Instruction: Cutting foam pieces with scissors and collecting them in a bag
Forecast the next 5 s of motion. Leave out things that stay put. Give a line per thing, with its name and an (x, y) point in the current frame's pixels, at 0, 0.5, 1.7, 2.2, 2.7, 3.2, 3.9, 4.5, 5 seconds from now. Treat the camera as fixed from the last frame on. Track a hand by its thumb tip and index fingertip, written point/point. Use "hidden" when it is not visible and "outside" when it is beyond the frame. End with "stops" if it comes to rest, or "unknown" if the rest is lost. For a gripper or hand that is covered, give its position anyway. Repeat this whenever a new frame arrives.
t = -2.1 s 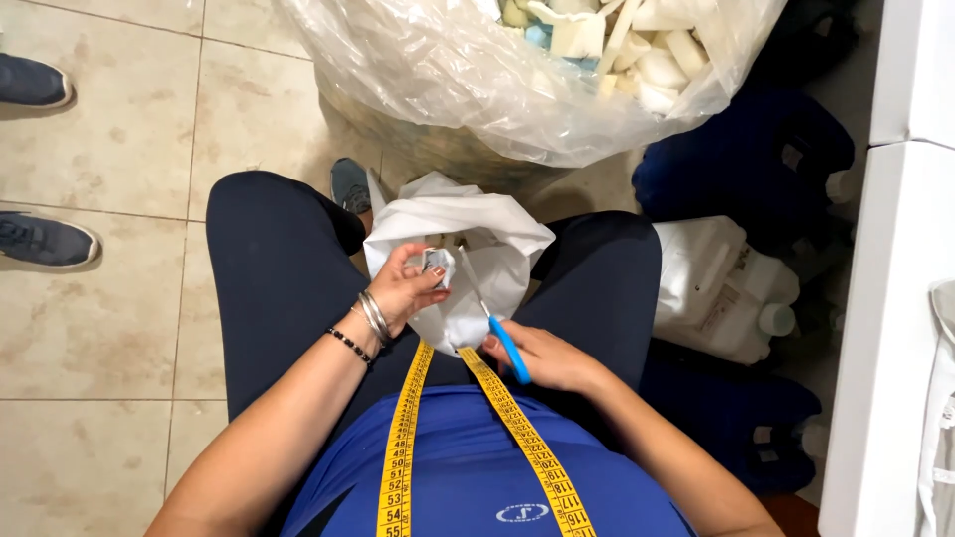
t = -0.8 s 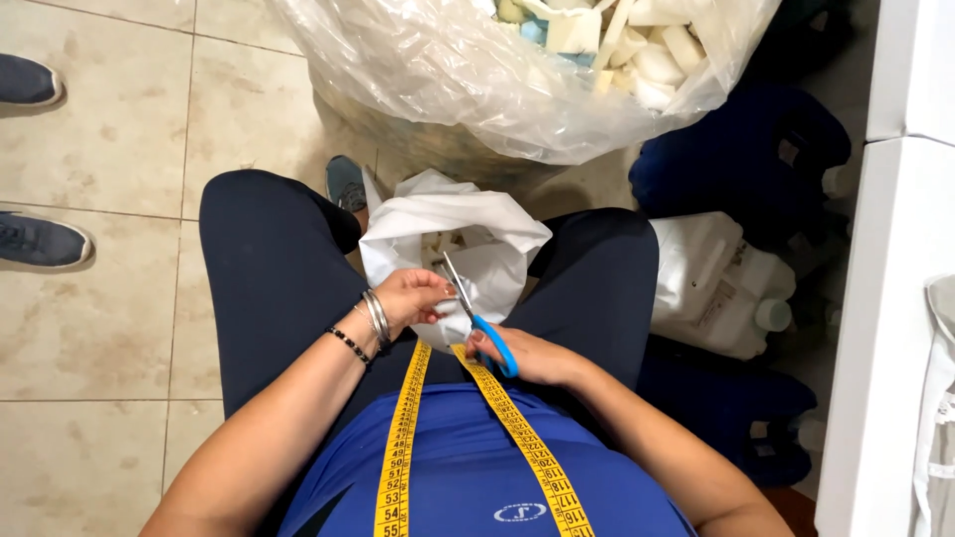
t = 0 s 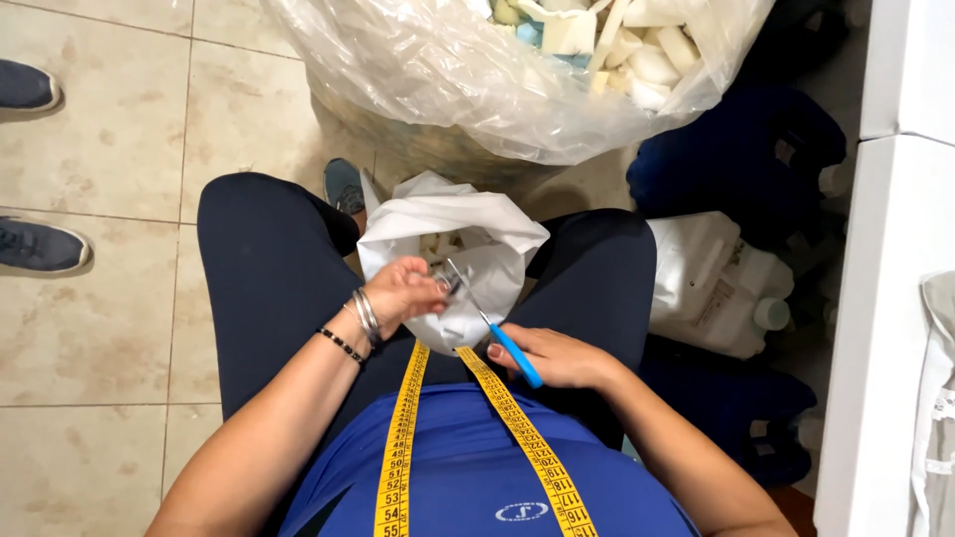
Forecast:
blue-handled scissors: (489, 324) (484, 338) (475, 320) (534, 301) (660, 89) (624, 61) (538, 327) (487, 319) (479, 322)
left hand: (447, 290)/(430, 270) (442, 296)/(418, 274) (448, 307)/(427, 283) (437, 273)/(421, 260) (440, 270)/(431, 264) (445, 271)/(437, 263) (454, 274)/(450, 261) (450, 287)/(452, 284) (440, 284)/(444, 279)
right hand: (485, 349)/(504, 362) (480, 369)/(499, 371) (469, 339)/(490, 362) (532, 332)/(522, 330) (642, 129)/(710, 131) (600, 96)/(666, 96) (541, 364)/(558, 346) (475, 345)/(491, 356) (471, 350)/(488, 362)

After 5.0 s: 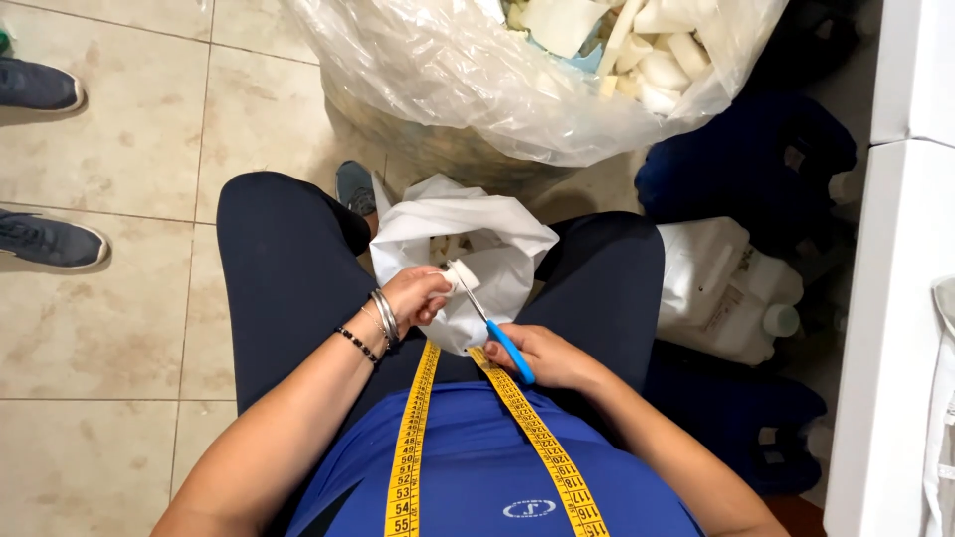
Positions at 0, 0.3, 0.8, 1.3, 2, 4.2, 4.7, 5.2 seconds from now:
blue-handled scissors: (488, 321) (491, 317) (483, 314) (490, 307) (503, 333) hidden hidden (544, 203)
left hand: (449, 283)/(453, 279) (453, 288)/(453, 289) (460, 281)/(460, 292) (456, 276)/(454, 273) (469, 306)/(459, 318) unknown
right hand: (480, 347)/(496, 360) (480, 337)/(497, 360) (470, 329)/(488, 348) (483, 331)/(488, 346) (505, 361)/(521, 365) unknown

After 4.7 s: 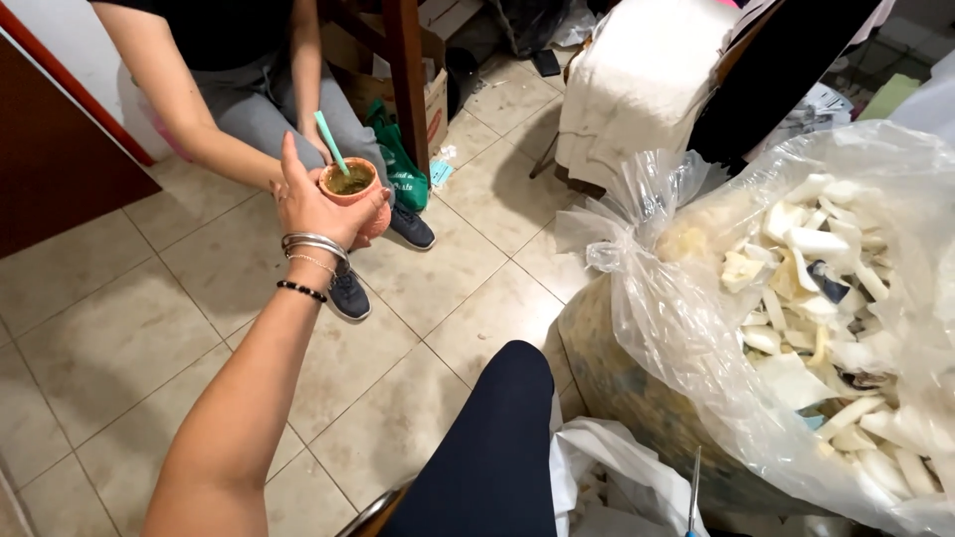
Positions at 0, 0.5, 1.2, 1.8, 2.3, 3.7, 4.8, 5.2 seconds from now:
blue-handled scissors: hidden (716, 518) (682, 460) (776, 504) outside outside outside outside
terracotta mate cup with green straw: (352, 194) (394, 224) (656, 495) (700, 498) outside outside outside outside
left hand: (389, 197)/(287, 130) (429, 248)/(351, 163) outside/(729, 424) outside/(732, 467) outside outside outside outside

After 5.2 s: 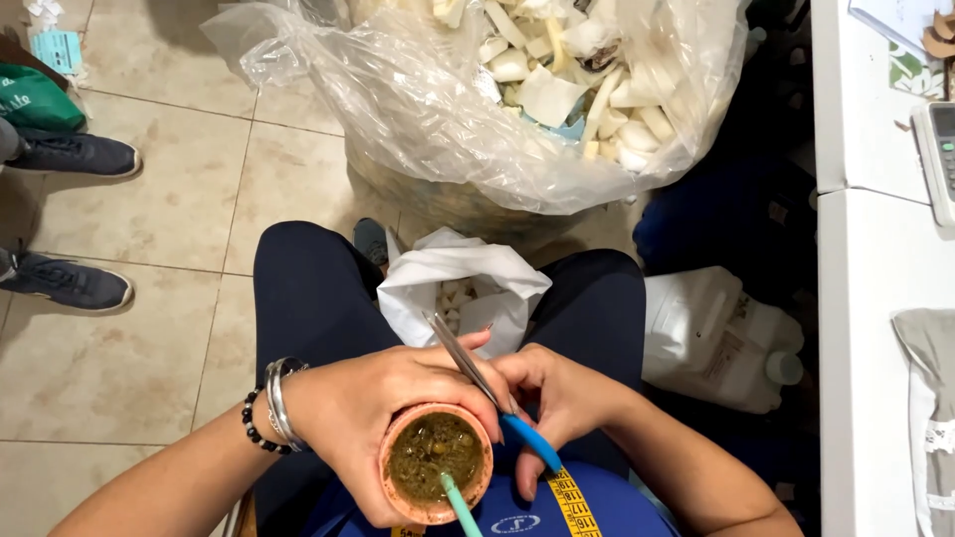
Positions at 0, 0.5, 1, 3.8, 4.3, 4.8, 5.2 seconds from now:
blue-handled scissors: (503, 412) (502, 411) (524, 335) (505, 329) (503, 315) (511, 315) (512, 307)
terracotta mate cup with green straw: (436, 461) (432, 460) (434, 397) (486, 398) (480, 374) (476, 377) (494, 376)
left hand: (425, 531)/(494, 434) (422, 533)/(492, 440) (437, 468)/(491, 361) (456, 432)/(498, 398) (422, 447)/(488, 432) (460, 454)/(515, 436) (476, 459)/(479, 375)
right hand: (533, 486)/(485, 426) (534, 490)/(505, 415) (550, 406)/(487, 320) (497, 315)/(456, 334) (491, 315)/(442, 330) (505, 329)/(471, 309) (497, 309)/(468, 300)

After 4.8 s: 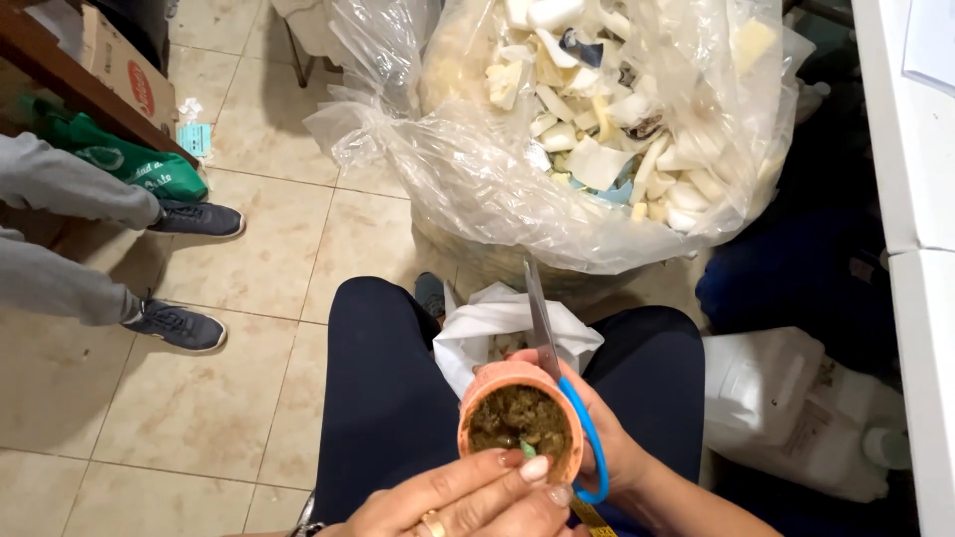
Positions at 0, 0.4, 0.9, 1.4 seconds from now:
blue-handled scissors: (554, 370) (556, 362) (559, 368) (574, 358)
terracotta mate cup with green straw: (519, 428) (539, 430) (490, 449) outside
left hand: (502, 503)/(555, 489) (516, 507)/(518, 423) outside/(391, 373) outside/(182, 462)
right hand: (548, 383)/(517, 363) (541, 363)/(514, 354) (533, 361)/(494, 362) (586, 412)/(546, 364)

